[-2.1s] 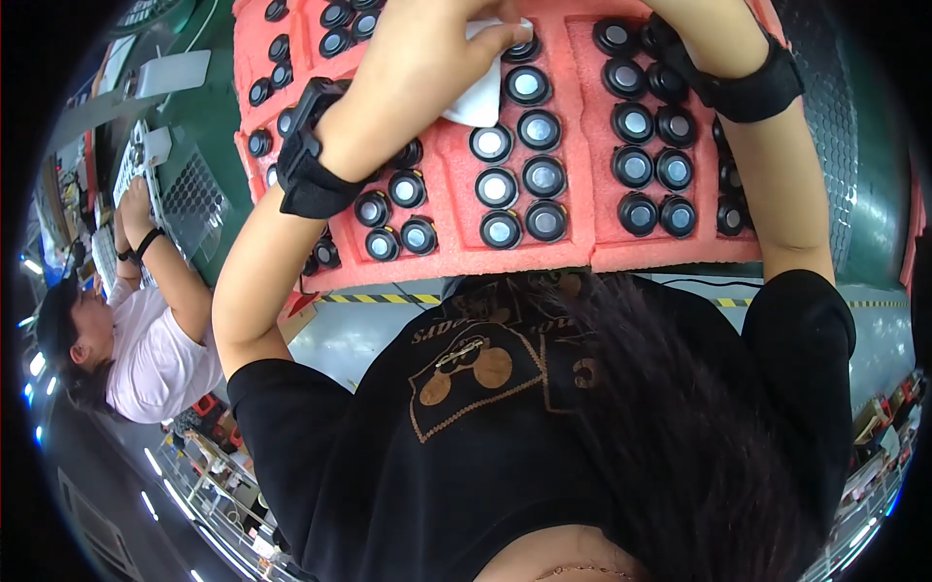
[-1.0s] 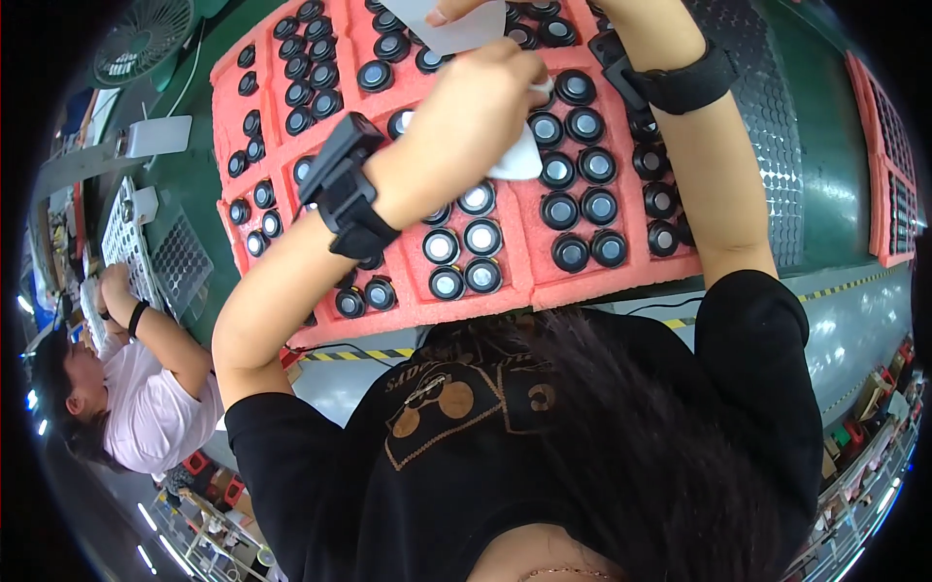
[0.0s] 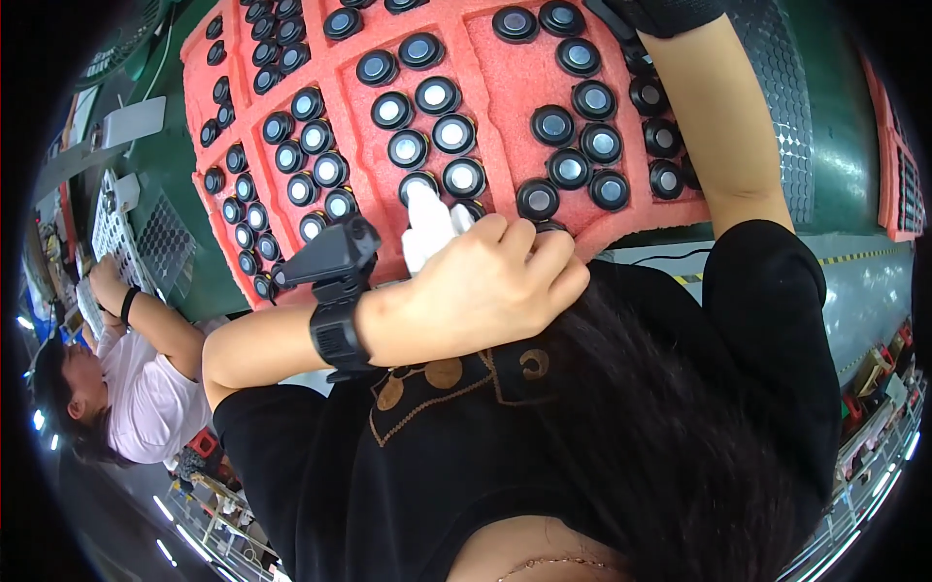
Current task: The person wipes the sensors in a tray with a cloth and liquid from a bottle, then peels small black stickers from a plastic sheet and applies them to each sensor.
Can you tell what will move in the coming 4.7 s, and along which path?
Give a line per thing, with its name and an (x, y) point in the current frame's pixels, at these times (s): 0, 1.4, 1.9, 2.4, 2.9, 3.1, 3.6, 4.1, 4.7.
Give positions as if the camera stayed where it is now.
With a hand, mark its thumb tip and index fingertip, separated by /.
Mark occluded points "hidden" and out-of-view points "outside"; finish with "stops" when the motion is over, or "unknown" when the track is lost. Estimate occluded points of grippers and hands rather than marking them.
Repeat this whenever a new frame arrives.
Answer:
white wiping cloth: (433, 228) (415, 160) (544, 96) (580, 109) (565, 47) (612, 129) (614, 21) outside outside
round black sensor with silver center: (550, 230) (566, 190) (569, 201) stops
left hand: (540, 276)/(544, 263) (534, 205)/(568, 174) (567, 34)/(576, 5) (603, 52)/(618, 43) (633, 136)/(640, 124) (641, 223)/(643, 216) (660, 97)/(669, 92) outside unknown

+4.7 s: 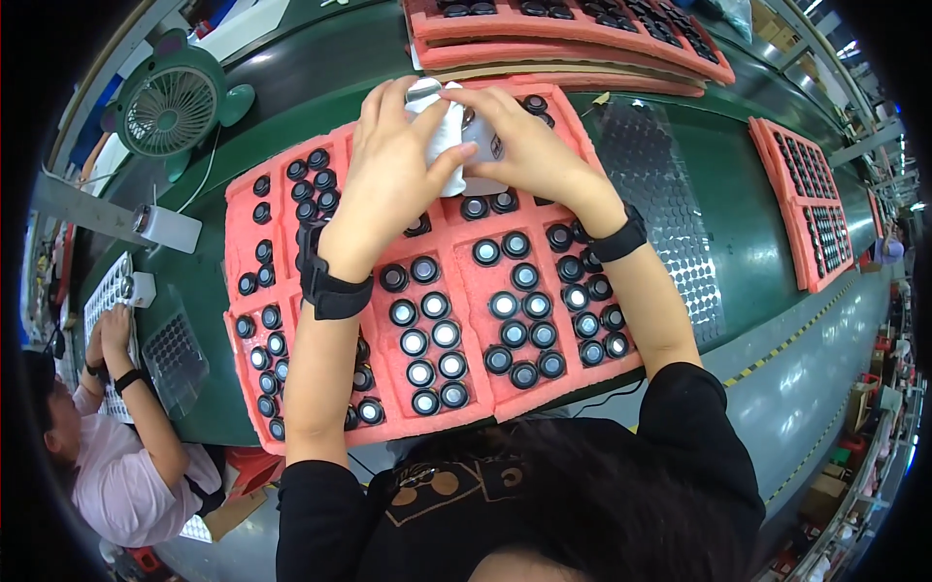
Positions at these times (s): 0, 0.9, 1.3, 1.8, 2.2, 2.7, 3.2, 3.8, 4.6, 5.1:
white wiping cloth: (443, 131) (240, 191) (180, 232) (206, 275) stops
plastic pump bottle with metal cap: (478, 145) (610, 90) (621, 89) (625, 89) (601, 95) stops
clear sheet of black stickers: (173, 358) (173, 358) (173, 358) (173, 358) (172, 355) (397, 332) (402, 316) (392, 330) stops
left hand: (459, 139)/(444, 97) (244, 155)/(247, 142) (171, 204)/(170, 193) (171, 295)/(147, 286) (151, 352)/(132, 336) (358, 290)/(360, 254) (387, 251)/(386, 245) (366, 255)/(368, 260) (362, 250)/(366, 255) (359, 248)/(364, 253)
right hand: (469, 168)/(453, 90) (608, 99)/(618, 49) (611, 111)/(627, 72) (629, 110)/(644, 75) (654, 111)/(645, 77) (386, 199)/(372, 202) (406, 248)/(387, 228) (397, 256)/(387, 245) (398, 240)/(384, 229) (403, 238)/(370, 205)

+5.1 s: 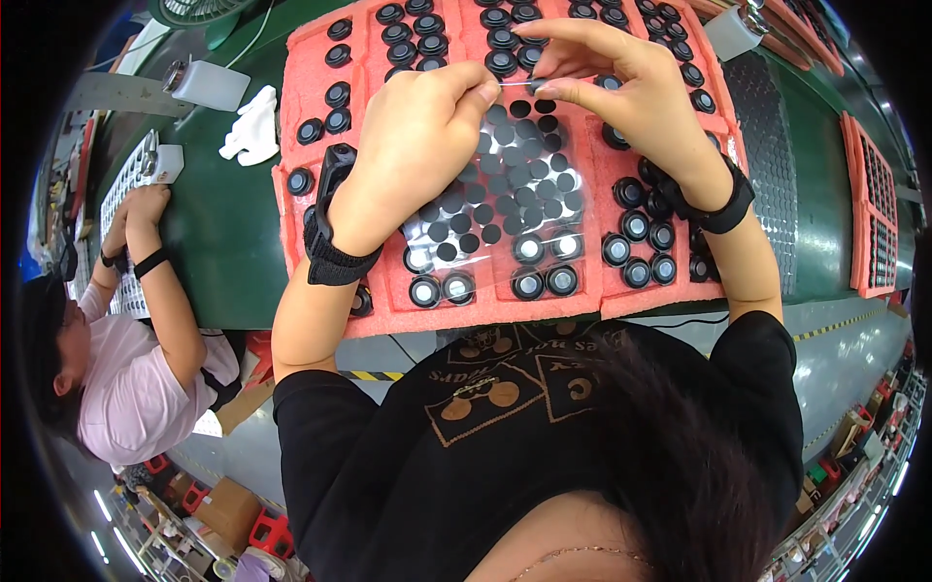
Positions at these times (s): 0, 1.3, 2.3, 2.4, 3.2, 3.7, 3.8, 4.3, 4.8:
clear sheet of black stickers: (498, 186) (529, 173) (545, 179) (546, 178) (502, 165) (506, 165) stops
left hand: (491, 87)/(488, 97) (484, 98)/(490, 75) (508, 90)/(510, 92) (507, 88)/(509, 91) (471, 94)/(449, 92) stops
right hand: (550, 87)/(521, 41) (549, 74)/outside (552, 91)/(547, 2) (553, 91)/(546, 3) outside outside outside outside outside

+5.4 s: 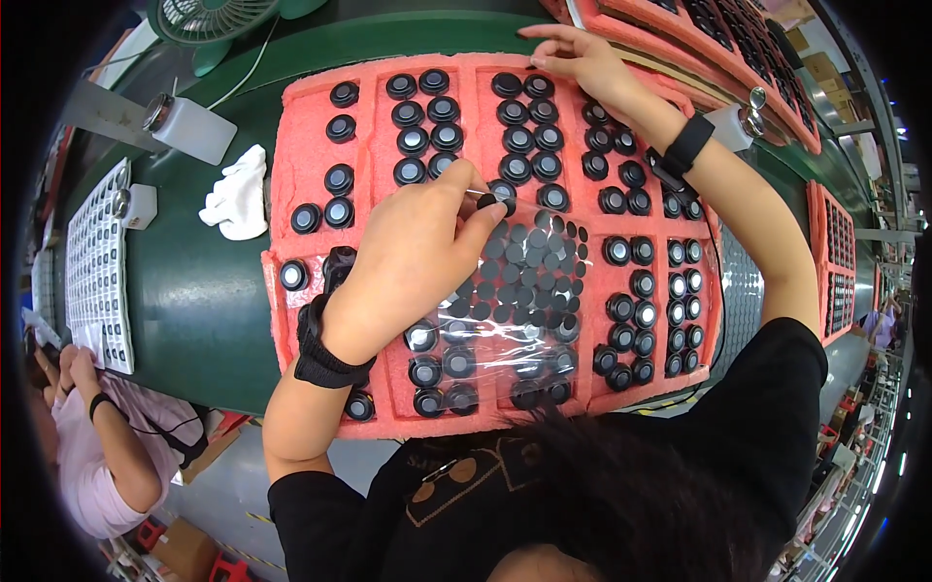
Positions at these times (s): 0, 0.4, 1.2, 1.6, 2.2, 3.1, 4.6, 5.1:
small round black sticker: (533, 63) (543, 76) (539, 80) stops
small round black sticker: hidden hidden hidden hidden (547, 64) (546, 105) stops
right hand: (533, 62)/(520, 26) (543, 70)/(531, 46) (545, 71)/(545, 49) (544, 76)/(542, 53) (549, 72)/(544, 64) (548, 103)/(544, 104) stops

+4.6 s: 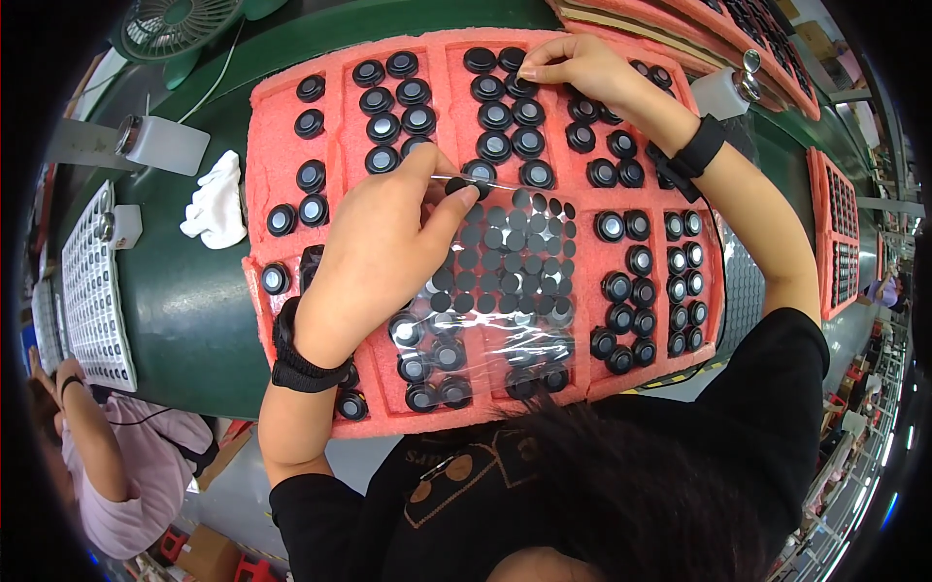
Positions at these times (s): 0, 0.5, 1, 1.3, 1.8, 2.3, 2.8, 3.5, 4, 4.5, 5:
clear sheet of black stickers: hidden (496, 274) (496, 275) (496, 274) (498, 276) (499, 276) (504, 274) (515, 251) (483, 247) (498, 259) (480, 235)
right hand: (525, 74)/(520, 76) (524, 75)/(522, 75) (523, 75)/(522, 76) (521, 78)/(516, 71) (536, 69)/(522, 66) (548, 76)/(520, 66) (530, 78)/(511, 51) (478, 139)/(472, 108) (462, 135)/(448, 121) (457, 136)/(439, 48) (500, 110)/outside

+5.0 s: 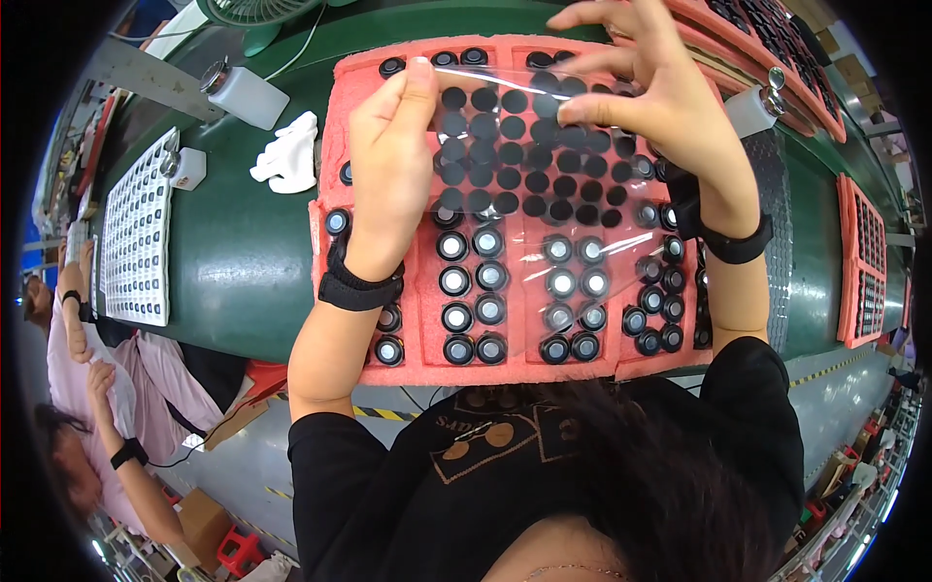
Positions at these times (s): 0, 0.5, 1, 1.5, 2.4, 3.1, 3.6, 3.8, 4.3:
clear sheet of black stickers: (536, 182) (546, 207) (554, 205) (541, 235) (554, 240) (569, 242) stops
small round black sticker: hidden hidden (521, 121) (557, 82) (548, 79) stops
left hand: (431, 61)/(483, 82) (509, 129)/(509, 120) (505, 124)/(507, 122) (503, 149)/(503, 152) (525, 176)/(517, 179) (545, 180)/(510, 200) (544, 183)/(511, 196) (532, 185)/(517, 185) (527, 188)/(516, 182)
right hand: (559, 83)/outside (542, 101)/outside (543, 123)/(501, 18) (562, 82)/outside (555, 76)/outside (554, 79)/outside (550, 89)/(520, 16) (550, 79)/(533, 10) (562, 103)/(542, 61)

